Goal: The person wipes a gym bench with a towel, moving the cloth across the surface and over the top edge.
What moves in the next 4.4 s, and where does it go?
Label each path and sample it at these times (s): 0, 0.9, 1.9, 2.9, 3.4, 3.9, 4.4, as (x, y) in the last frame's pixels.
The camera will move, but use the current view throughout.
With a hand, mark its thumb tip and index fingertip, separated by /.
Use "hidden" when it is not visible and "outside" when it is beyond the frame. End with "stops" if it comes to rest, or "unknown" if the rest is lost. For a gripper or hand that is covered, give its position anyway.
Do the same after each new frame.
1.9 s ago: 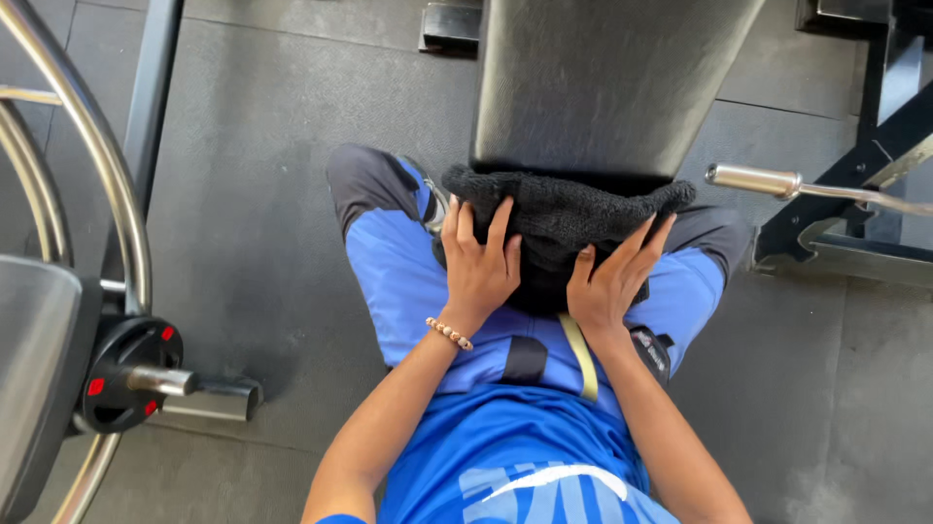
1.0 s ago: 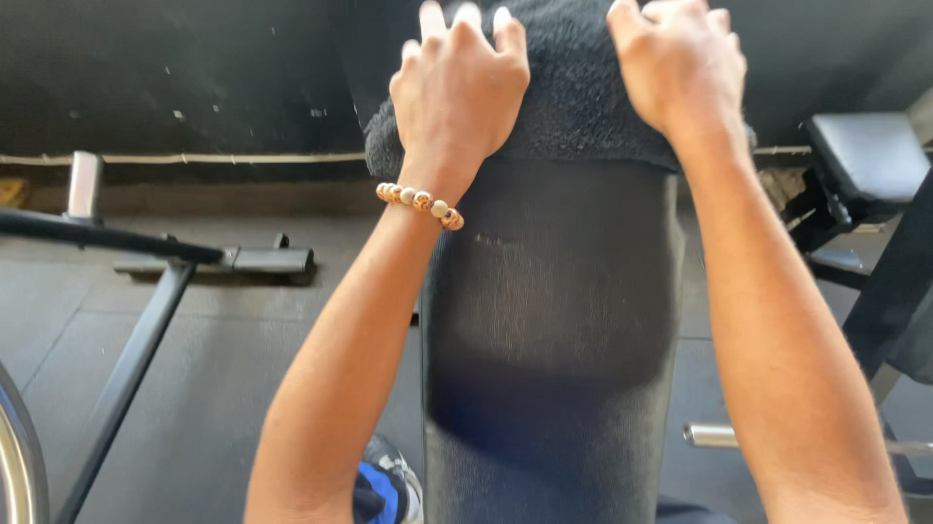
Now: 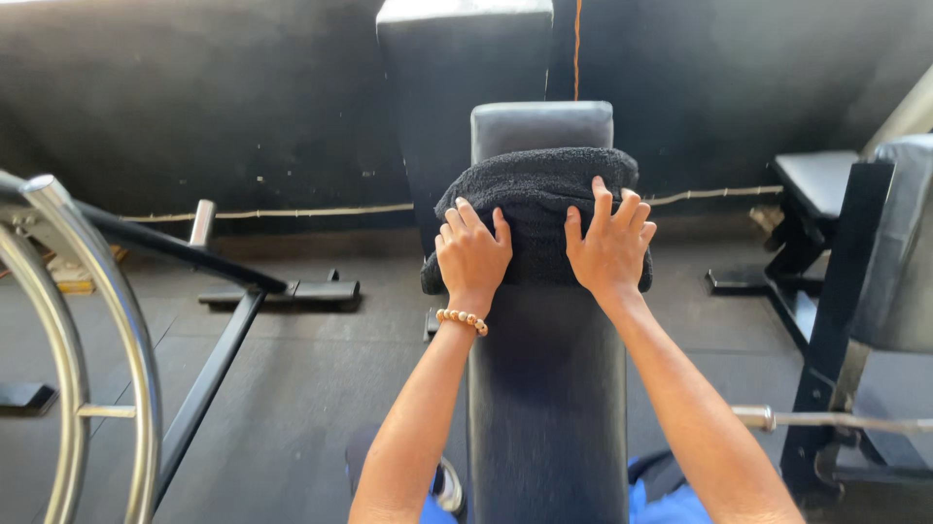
black towel: (536, 215) (547, 381) (536, 124) (533, 200) (543, 405) (543, 412) (540, 171)
left hand: (500, 222)/(463, 210) (520, 388)/(460, 352) (496, 86)/(474, 106) (489, 189)/(464, 197) (500, 400)/(457, 375) (499, 403)/(459, 380) (504, 145)/(466, 136)
right hand: (577, 224)/(602, 194) (549, 401)/(597, 350) (553, 75)/(570, 99) (559, 194)/(581, 186) (574, 406)/(596, 379) (571, 417)/(585, 379) (575, 167)/(595, 127)

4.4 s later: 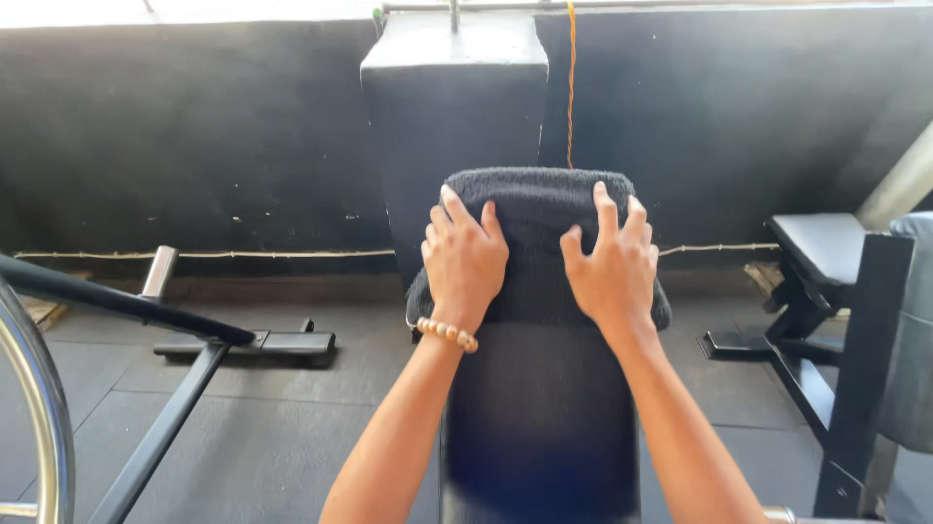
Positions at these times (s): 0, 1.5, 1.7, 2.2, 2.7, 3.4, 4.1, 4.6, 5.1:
black towel: (536, 245) (539, 312) (544, 433) outside (540, 217) (530, 180) (543, 199) (547, 234) (545, 356)
left hand: (493, 213)/(448, 199) (486, 296)/(445, 272) (487, 417)/(440, 382) outside/(429, 493) (499, 178)/(489, 167) (482, 135)/(477, 160) (495, 163)/(489, 168) (505, 213)/(501, 178) (507, 344)/(503, 294)
right hand: (579, 242)/(603, 196) (592, 315)/(612, 272) (597, 444)/(617, 400) outside/(606, 513) (576, 196)/(604, 166) (582, 125)/(590, 157) (602, 158)/(605, 171) (617, 212)/(633, 206) (625, 341)/(643, 319)

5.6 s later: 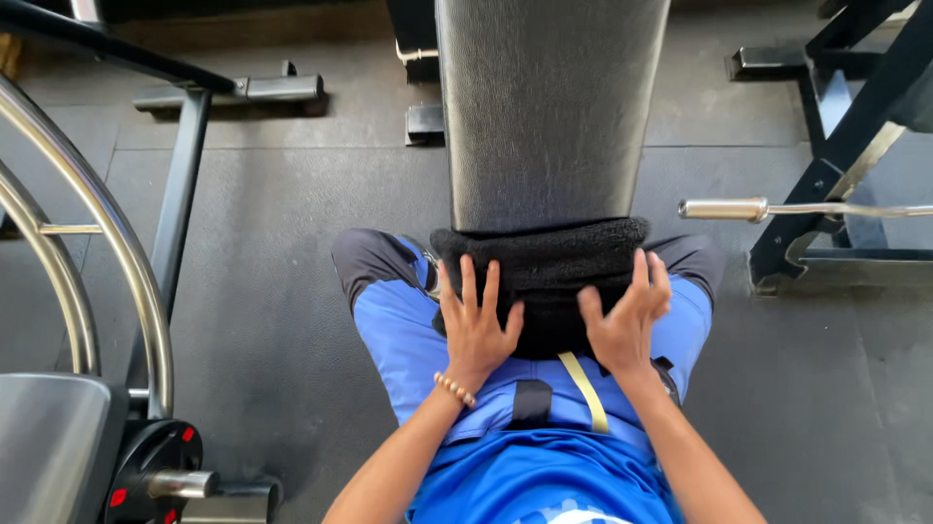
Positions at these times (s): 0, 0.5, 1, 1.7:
black towel: (545, 284) (543, 147) outside outside
left hand: (522, 308)/(503, 265) (530, 173)/(484, 109) outside outside
right hand: (585, 301)/(635, 263) (537, 182)/(580, 119) outside outside

